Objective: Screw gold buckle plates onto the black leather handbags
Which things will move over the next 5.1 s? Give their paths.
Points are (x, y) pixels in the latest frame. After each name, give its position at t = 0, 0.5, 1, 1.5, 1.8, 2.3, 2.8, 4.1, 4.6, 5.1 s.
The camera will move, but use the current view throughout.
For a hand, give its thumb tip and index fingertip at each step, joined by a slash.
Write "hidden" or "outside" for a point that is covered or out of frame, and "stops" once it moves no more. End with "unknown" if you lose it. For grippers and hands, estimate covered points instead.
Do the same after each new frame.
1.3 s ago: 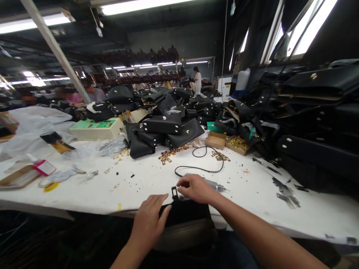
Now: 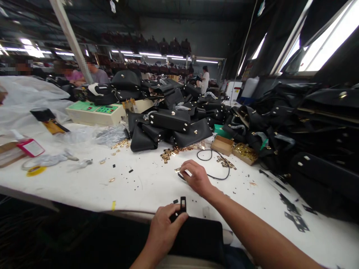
black leather handbag: (196, 245) outside outside outside outside outside outside outside outside outside
gold buckle plate: (178, 170) (198, 183) (194, 203) (192, 206) (193, 204) (195, 206) (194, 219) (194, 207) stops
left hand: (185, 213)/(185, 210) (194, 216)/(194, 221) (194, 210)/(195, 203) (195, 209)/(194, 202) (194, 208)/(194, 203) (196, 209)/(198, 211) (194, 236)/(187, 251) (192, 224)/(198, 217) (191, 226)/(196, 223) (192, 226)/(197, 223)
right hand: (182, 171)/(181, 173) (198, 194)/(195, 177) (197, 203)/(192, 201) (196, 207)/(192, 205) (197, 205)/(193, 204) (198, 207)/(192, 207) (200, 218)/(195, 217) (199, 211)/(194, 205) stops

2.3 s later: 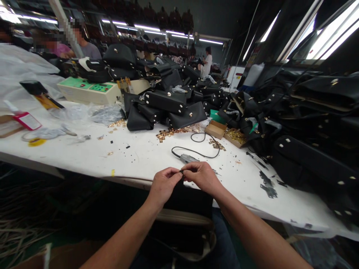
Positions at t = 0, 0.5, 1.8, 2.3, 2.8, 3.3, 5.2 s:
black leather handbag: (184, 219) (179, 229) (182, 219) (182, 220) (183, 220) (183, 218) (190, 198)
gold buckle plate: (182, 172) (181, 184) (183, 177) (183, 178) (183, 178) (183, 178) (182, 175)
left hand: (182, 174)/(184, 176) (179, 194)/(173, 205) (180, 188)/(185, 184) (179, 190)/(184, 188) (180, 190)/(184, 188) (180, 189)/(184, 188) (181, 190)/(185, 183)
right hand: (185, 173)/(180, 173) (186, 182)/(182, 182) (186, 180)/(183, 176) (186, 180)/(184, 176) (185, 180)/(184, 176) (186, 180)/(184, 176) (225, 148)/(223, 148)

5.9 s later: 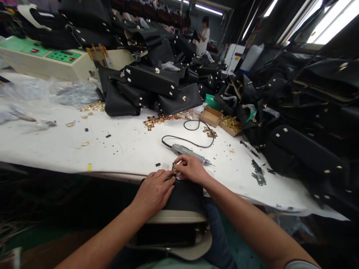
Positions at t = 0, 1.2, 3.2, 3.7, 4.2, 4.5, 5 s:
grey electric screwdriver: (189, 154) (189, 154) (253, 132) (250, 130) (249, 130) (235, 131) (198, 148)
black leather handbag: (177, 217) (176, 215) hidden hidden (185, 192) (180, 198) (175, 216)
right hand: (175, 168)/(174, 165) (175, 169)/(174, 167) (246, 127)/(247, 132) (243, 124)/(243, 126) (242, 124)/(241, 126) (228, 124)/(227, 128) (190, 143)/(191, 146)

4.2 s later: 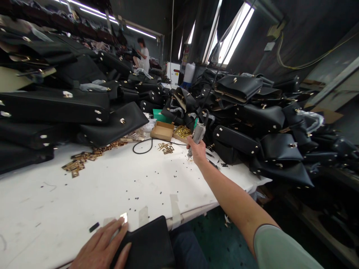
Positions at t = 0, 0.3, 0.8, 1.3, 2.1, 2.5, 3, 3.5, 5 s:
grey electric screwdriver: (196, 140) (182, 148) (142, 187) (141, 188) (144, 182) (135, 181) (133, 181) (127, 187) (136, 188)
black leather handbag: (147, 247) (135, 268) outside outside outside outside outside outside outside
gold buckle plate: (124, 217) (123, 220) (120, 232) (120, 233) (121, 229) stops
gold buckle backing plate: (124, 217) (123, 220) (120, 232) (120, 233) (121, 229) stops
left hand: (129, 248)/(130, 224) (130, 244)/(132, 226) (131, 247)/(131, 231) stops
right hand: (188, 137)/(190, 138) (172, 144)/(175, 146) (126, 187)/(134, 186) (124, 189)/(132, 188) (126, 183)/(131, 182) (114, 189)/(120, 184) (111, 191)/(117, 185) (101, 199)/(108, 193) (115, 192)/(120, 189)

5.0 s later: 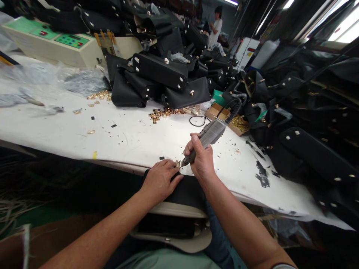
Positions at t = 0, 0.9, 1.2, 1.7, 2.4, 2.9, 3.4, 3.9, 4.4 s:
grey electric screwdriver: (204, 141) (201, 144) (201, 144) (202, 143) (195, 143) (184, 145) (199, 142) (203, 138) (192, 136)
right hand: (194, 136)/(192, 137) (190, 140)/(189, 141) (188, 141)/(186, 142) (190, 139)/(189, 140) (181, 143)/(180, 145) (168, 152)/(173, 154) (186, 141)/(185, 143) (193, 137)/(193, 138) (184, 132)/(182, 133)

